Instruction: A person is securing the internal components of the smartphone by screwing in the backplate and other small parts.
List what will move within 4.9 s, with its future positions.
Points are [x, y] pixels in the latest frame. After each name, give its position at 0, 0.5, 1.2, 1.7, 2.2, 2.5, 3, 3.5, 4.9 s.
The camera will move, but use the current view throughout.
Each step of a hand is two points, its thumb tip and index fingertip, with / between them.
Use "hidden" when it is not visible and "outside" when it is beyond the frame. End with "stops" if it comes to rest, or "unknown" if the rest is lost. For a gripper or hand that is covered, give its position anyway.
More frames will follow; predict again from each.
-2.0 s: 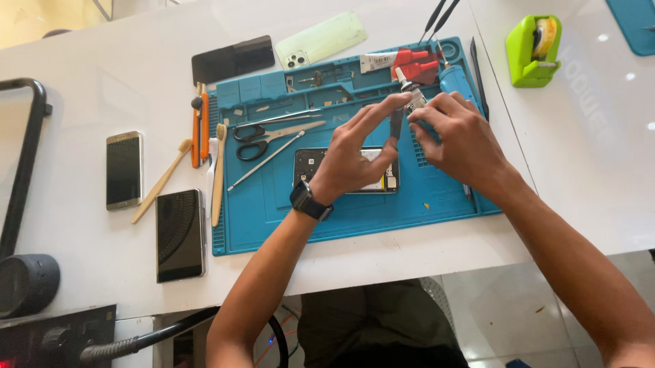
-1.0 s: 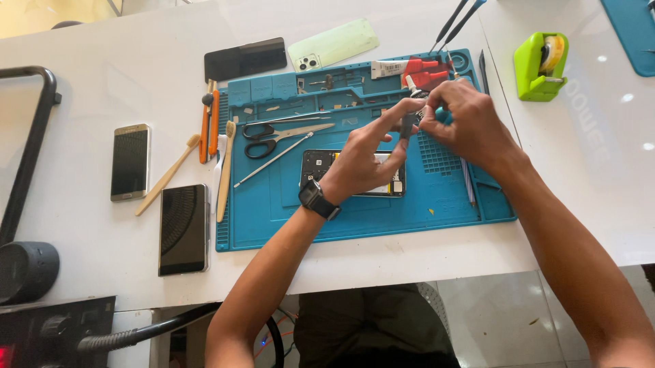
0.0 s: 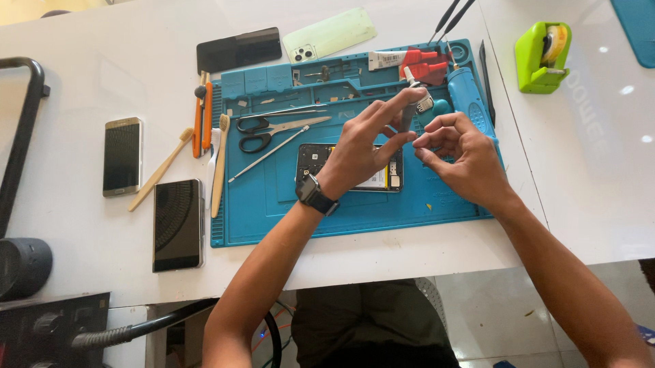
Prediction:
gray precision screwdriver: [406, 119] [390, 116] [391, 121] [399, 126] [390, 138] [386, 147] [382, 145] [381, 148] [396, 170]
left hand: [413, 136]/[414, 87] [401, 135]/[382, 83] [406, 141]/[385, 90] [408, 146]/[399, 95] [400, 159]/[393, 104] [395, 167]/[387, 116] [392, 165]/[379, 113] [390, 168]/[380, 118] [397, 186]/[411, 152]
right hand: [421, 156]/[427, 129] [412, 161]/[417, 134] [410, 163]/[418, 133] [407, 164]/[415, 133] [398, 178]/[398, 167] [396, 187]/[395, 171] [397, 184]/[396, 160] [397, 188]/[392, 164] [408, 194]/[408, 172]

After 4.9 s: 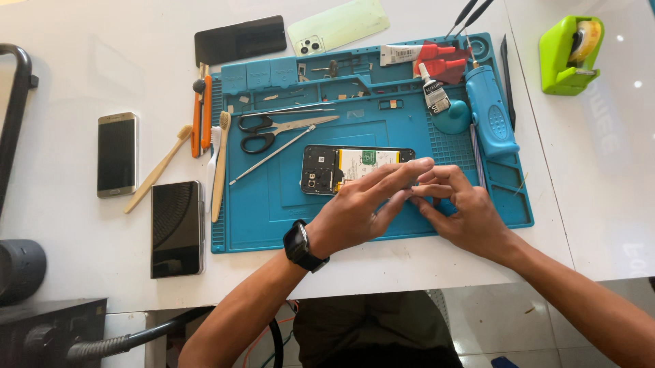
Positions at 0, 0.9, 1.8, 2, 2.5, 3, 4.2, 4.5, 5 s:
gray precision screwdriver: [411, 182] [410, 184] [410, 185] [407, 184] [407, 177] [409, 180] [414, 178] [413, 184] [376, 143]
left hand: [411, 198]/[430, 165] [414, 203]/[428, 159] [417, 202]/[426, 151] [411, 203]/[425, 153] [410, 192]/[423, 153] [408, 197]/[423, 155] [410, 195]/[426, 153] [412, 200]/[430, 158] [393, 162]/[355, 110]
right hand: [419, 202]/[421, 179] [411, 118]/[408, 114] [414, 117]/[405, 113] [417, 118]/[410, 110] [411, 111]/[410, 109] [416, 113]/[415, 112] [424, 161]/[427, 135] [428, 159]/[430, 132] [419, 173]/[425, 143]

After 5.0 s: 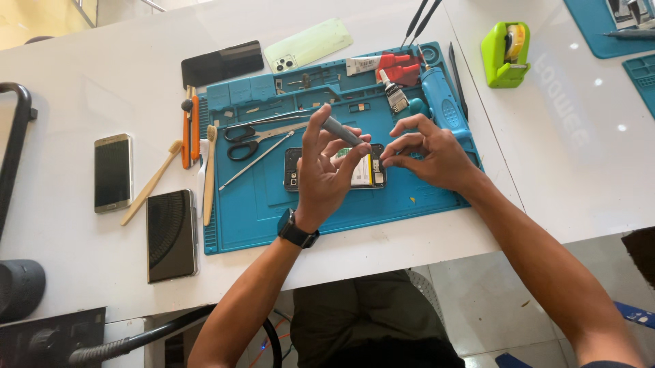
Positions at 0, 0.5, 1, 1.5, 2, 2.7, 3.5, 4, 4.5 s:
gray precision screwdriver: [345, 134] [357, 136] [366, 123] [372, 121] [379, 124] [394, 126] [386, 132] [384, 130] [380, 132]
left hand: [362, 150]/[324, 107] [373, 155]/[340, 112] [383, 143]/[367, 96] [385, 148]/[370, 103] [389, 152]/[381, 107] [402, 153]/[407, 106] [402, 155]/[411, 112] [404, 154]/[402, 107] [407, 154]/[402, 104]
right hand: [390, 163]/[392, 136] [389, 163]/[390, 131] [390, 162]/[390, 135] [398, 161]/[390, 138] [397, 162]/[389, 138] [407, 141]/[403, 119] [412, 144]/[403, 124] stops

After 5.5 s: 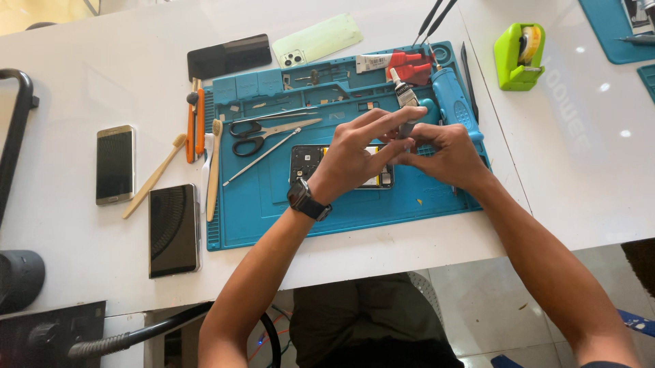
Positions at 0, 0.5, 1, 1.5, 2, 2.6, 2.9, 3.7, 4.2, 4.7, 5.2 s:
gray precision screwdriver: [404, 131] [339, 106] [303, 128] [296, 132] [296, 132] [296, 132] [296, 132] [296, 132] [296, 132] hidden hidden
black smartphone with exposed battery: [342, 168] [342, 167] [341, 173] [364, 106] [360, 110] [371, 126] [372, 133] [366, 137] [328, 119] [317, 115] [315, 112]
left hand: [409, 144]/[417, 107] [341, 119]/[348, 67] [317, 135]/[325, 117] [309, 127]/[325, 94] [343, 136]/[344, 110] [364, 147]/[359, 110] [373, 154]/[354, 96] [369, 150]/[362, 108] [340, 120]/[335, 108] [331, 114]/[320, 107] [335, 111]/[319, 105]
right hand: [398, 157]/[402, 144] [371, 187]/[366, 129] [354, 168]/[356, 162] [379, 126]/[380, 115] [375, 131]/[376, 116] [386, 129]/[369, 123] [384, 137]/[363, 134] [377, 148]/[356, 153] [386, 128]/[364, 140] [365, 155]/[370, 166] [359, 150]/[356, 147]

